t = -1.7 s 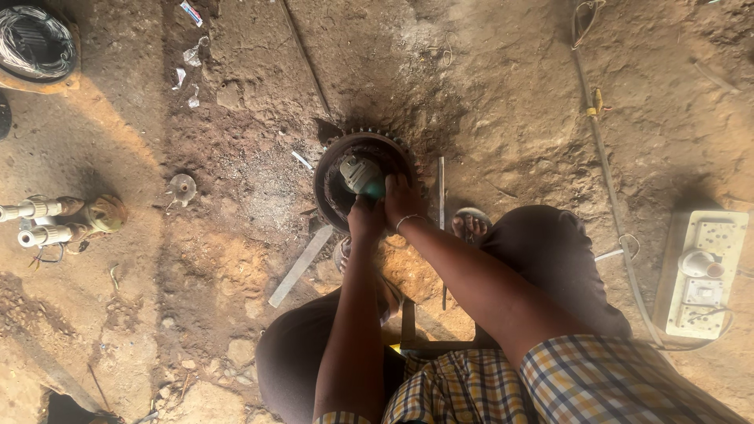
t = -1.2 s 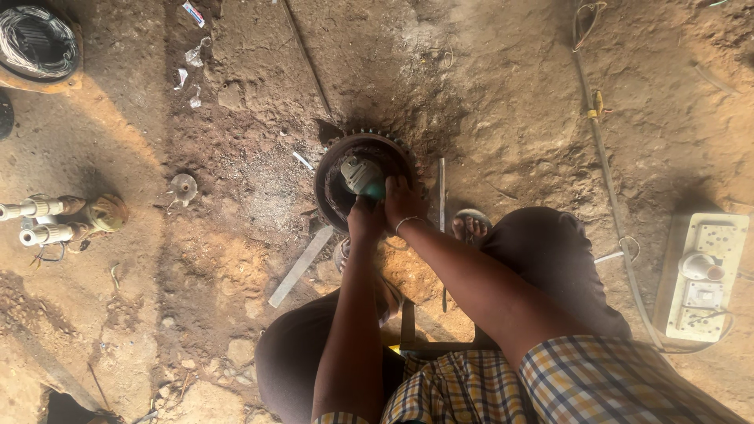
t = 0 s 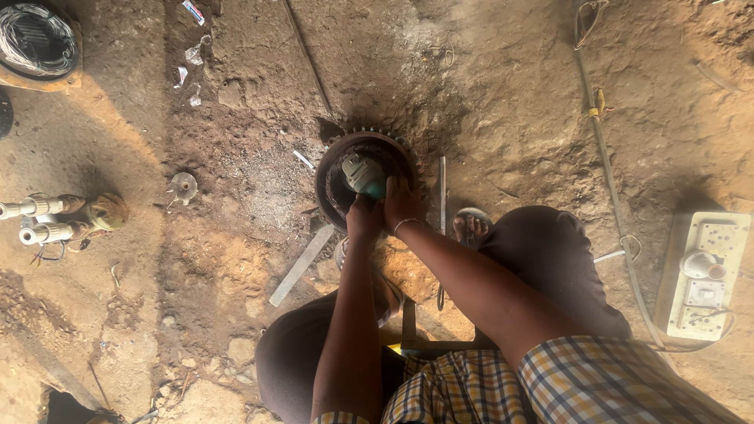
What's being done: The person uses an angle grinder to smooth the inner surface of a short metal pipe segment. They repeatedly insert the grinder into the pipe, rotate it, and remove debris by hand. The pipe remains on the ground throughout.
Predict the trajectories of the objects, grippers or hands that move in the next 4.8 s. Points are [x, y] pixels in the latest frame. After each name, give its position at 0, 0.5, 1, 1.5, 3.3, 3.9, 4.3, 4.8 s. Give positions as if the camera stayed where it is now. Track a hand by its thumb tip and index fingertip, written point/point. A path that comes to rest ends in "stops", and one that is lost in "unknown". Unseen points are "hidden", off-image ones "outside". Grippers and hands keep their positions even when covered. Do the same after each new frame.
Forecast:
green angle grinder: [370, 185] [371, 183] [371, 182] [373, 189] [562, 155] [546, 153] stops
finned metal pipe housing: [366, 181] [366, 181] [366, 181] [366, 181] [366, 181] [366, 181] [381, 189] [398, 192]
left hand: [382, 199]/[372, 201] [385, 194]/[374, 195] [386, 193]/[375, 195] [383, 201]/[382, 203] outside [251, 132]/[228, 118] [315, 152]/[315, 157] [366, 225]/[374, 217]
right hand: [386, 205]/[393, 186] [390, 193]/[394, 182] [391, 191]/[395, 181] [389, 201]/[395, 186] [546, 171]/[562, 154] [498, 113]/[502, 96] [414, 215]/[415, 217] [437, 174]/[433, 180]

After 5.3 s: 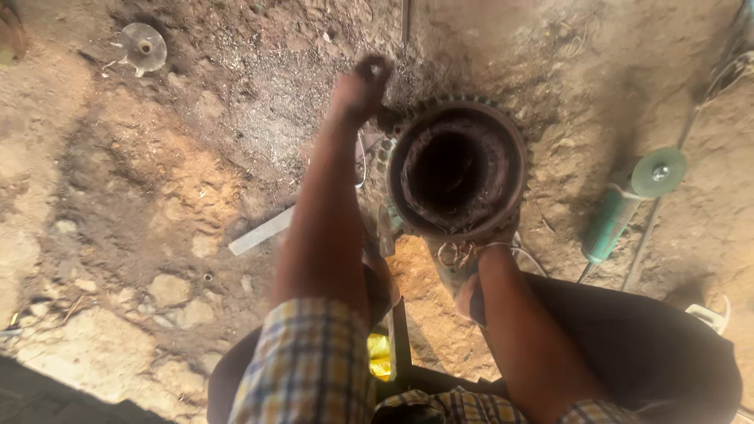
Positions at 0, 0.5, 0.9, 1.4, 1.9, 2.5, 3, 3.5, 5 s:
green angle grinder: [624, 204] [624, 204] [624, 204] [624, 204] [624, 204] [624, 204] [624, 204] [632, 194] [595, 255]
finned metal pipe housing: [456, 171] [439, 160] [427, 146] [414, 140] [417, 148] [440, 157] [442, 165] stops
left hand: [384, 83]/[383, 69] [342, 161]/[340, 167] [325, 167]/[317, 158] [246, 182]/[219, 161] [299, 172]/[300, 181] [338, 165]/[336, 138] [282, 145]/[270, 125] [331, 214]/[320, 180] [560, 222]/[510, 151]
right hand: [502, 162]/[480, 164] [510, 102]/[485, 120] outside [609, 208]/[602, 204] [590, 99]/[582, 99] [454, 91]/[463, 63] [724, 190]/[741, 186] [591, 186]/[588, 180] [580, 131]/[545, 113]

